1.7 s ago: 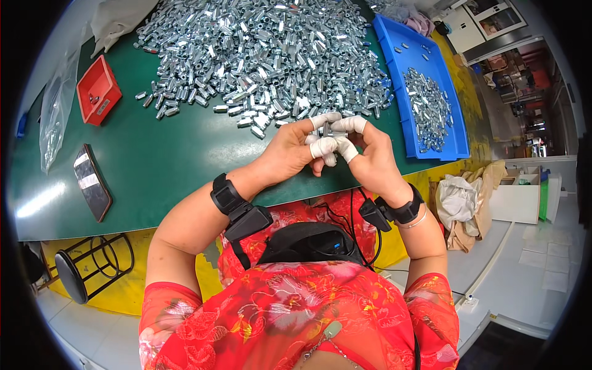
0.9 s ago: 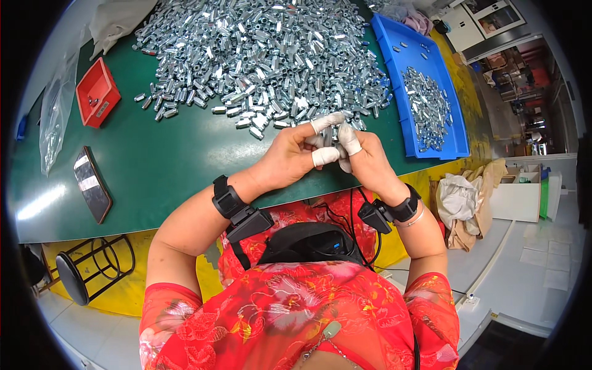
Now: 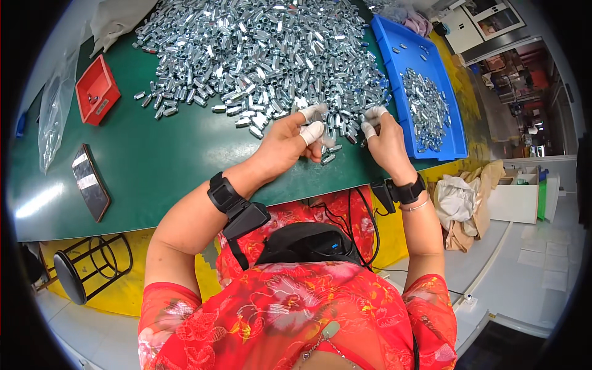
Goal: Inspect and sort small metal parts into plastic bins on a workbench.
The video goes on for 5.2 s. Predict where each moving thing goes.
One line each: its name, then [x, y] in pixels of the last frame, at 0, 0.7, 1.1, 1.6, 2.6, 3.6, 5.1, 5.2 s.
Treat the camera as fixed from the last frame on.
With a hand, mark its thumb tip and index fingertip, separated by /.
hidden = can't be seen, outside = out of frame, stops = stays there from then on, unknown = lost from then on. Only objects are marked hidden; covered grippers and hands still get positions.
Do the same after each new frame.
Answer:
left hand: [321, 125]/[327, 112] [332, 144]/[339, 117] [331, 148]/[338, 114] [331, 145]/[337, 112] [334, 152]/[341, 118] [335, 154]/[345, 116] [323, 122]/[328, 118] [322, 126]/[330, 126]
right hand: [366, 125]/[367, 117] [341, 138]/[337, 129] [339, 132]/[336, 129] [341, 131]/[338, 125] [340, 133]/[339, 132] [344, 134]/[342, 161] [368, 139]/[367, 133] [357, 136]/[356, 129]

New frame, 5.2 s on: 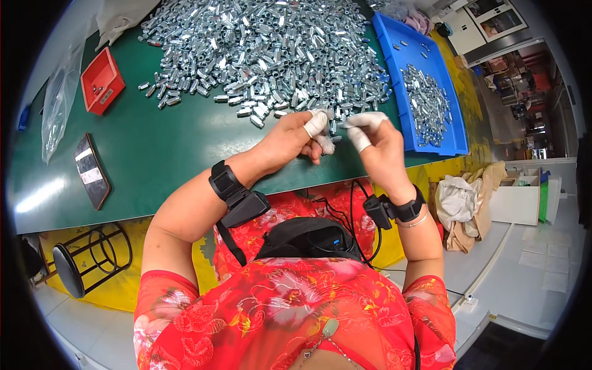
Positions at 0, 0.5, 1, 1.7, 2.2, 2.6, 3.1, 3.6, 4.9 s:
small silver metal parts: [344, 125] [331, 120] [329, 122] [330, 121] [332, 125] hidden hidden hidden hidden
left hand: [324, 115]/[332, 118] [332, 126]/[344, 115] [337, 136]/[342, 108] [337, 137]/[341, 106] [337, 143]/[343, 107] [334, 131]/[338, 118] [326, 112]/[328, 101] [325, 115]/[335, 120] [320, 103]/[327, 108]
right hand: [358, 127]/[357, 121] [349, 131]/[348, 123] [347, 128]/[348, 121] [343, 123]/[342, 121] [344, 119]/[341, 126] [361, 124]/[359, 122] [362, 119]/[363, 112] [349, 119]/[348, 107] [423, 101]/[431, 91]

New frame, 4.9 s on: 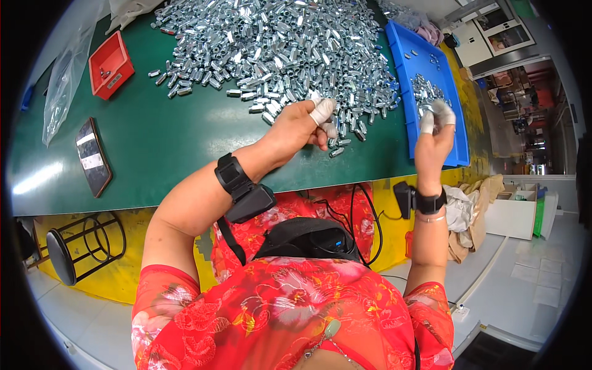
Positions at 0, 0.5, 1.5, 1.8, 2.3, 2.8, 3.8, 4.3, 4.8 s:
left hand: [331, 105]/[336, 110] [334, 110]/[338, 115] [348, 141]/[352, 112] [348, 139]/[351, 111] [347, 142]/[353, 111] [345, 147]/[352, 114] [334, 108]/[340, 114] [347, 132]/[355, 125] [347, 138]/[351, 111]
right hand: [430, 110]/[438, 101] [361, 130]/[365, 121] [354, 126]/[350, 123] [353, 134]/[349, 127] [352, 124]/[351, 126] [350, 128]/[347, 138] [366, 131]/[367, 124] [356, 138]/[353, 126] [348, 126]/[348, 124]

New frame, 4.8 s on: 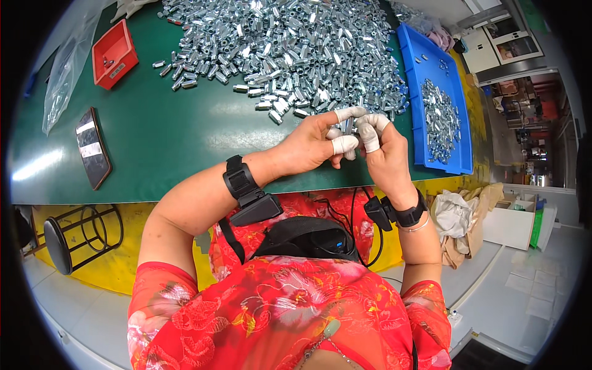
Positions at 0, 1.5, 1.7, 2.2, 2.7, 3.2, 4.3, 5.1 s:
left hand: [356, 141]/[361, 113] [347, 135]/[353, 130] [347, 139]/[351, 116] [352, 137]/[356, 112] [354, 147]/[358, 112] [355, 152]/[361, 115] [355, 143]/[358, 112] [351, 121]/[351, 115]
right hand: [357, 129]/[358, 126] [355, 136]/[354, 124] [360, 134]/[358, 123] [358, 130]/[357, 121] [356, 123]/[354, 130] [364, 123]/[354, 143] [360, 129]/[356, 125] [440, 117]/[444, 112]

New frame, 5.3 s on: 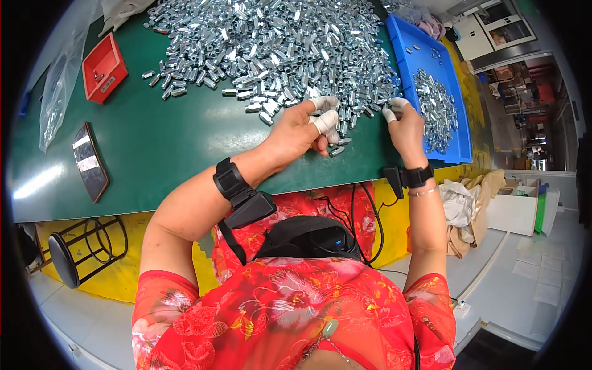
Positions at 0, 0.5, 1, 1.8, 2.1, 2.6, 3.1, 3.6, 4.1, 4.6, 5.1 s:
small silver metal parts: hidden hidden hidden hidden hidden hidden hidden hidden hidden [359, 114] [349, 123]
left hand: [337, 116]/[339, 108] [335, 110]/[351, 120] [349, 136]/[353, 110] [336, 111]/[340, 109] [340, 115]/[343, 116] [349, 130]/[355, 117] [346, 134]/[350, 107] [348, 137]/[351, 107] [339, 115]/[341, 111] [343, 115]/[345, 119] [342, 118]/[356, 127]
right hand: [392, 110]/[397, 100] [353, 126]/[352, 113] [353, 126]/[352, 128] [397, 107]/[397, 99] [384, 114]/[383, 108] [356, 128]/[354, 119] [351, 124]/[350, 119] [351, 125]/[349, 125] [434, 109]/[442, 102] [357, 130]/[359, 117] [351, 131]/[354, 119]

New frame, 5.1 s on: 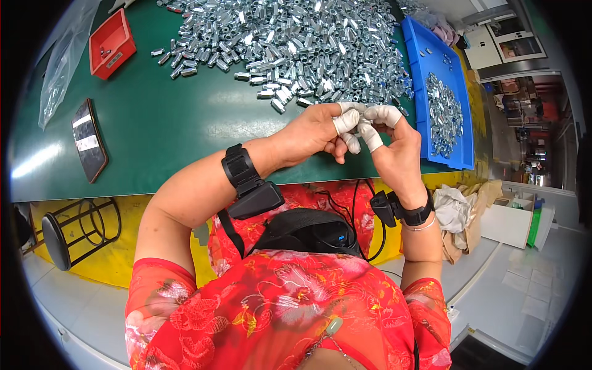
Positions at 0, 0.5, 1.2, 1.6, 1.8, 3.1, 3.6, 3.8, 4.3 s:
left hand: [357, 111]/[368, 122] [362, 126]/[366, 103] [362, 136]/[366, 106] [362, 137]/[367, 106] unknown
right hand: [364, 126]/[368, 114] [363, 124]/[362, 121] [361, 114]/[359, 129] [366, 112]/[364, 136] [369, 114]/[364, 141] [370, 116]/[364, 122] [432, 118]/[435, 111] [422, 112]/[427, 102] [364, 122]/[365, 110]

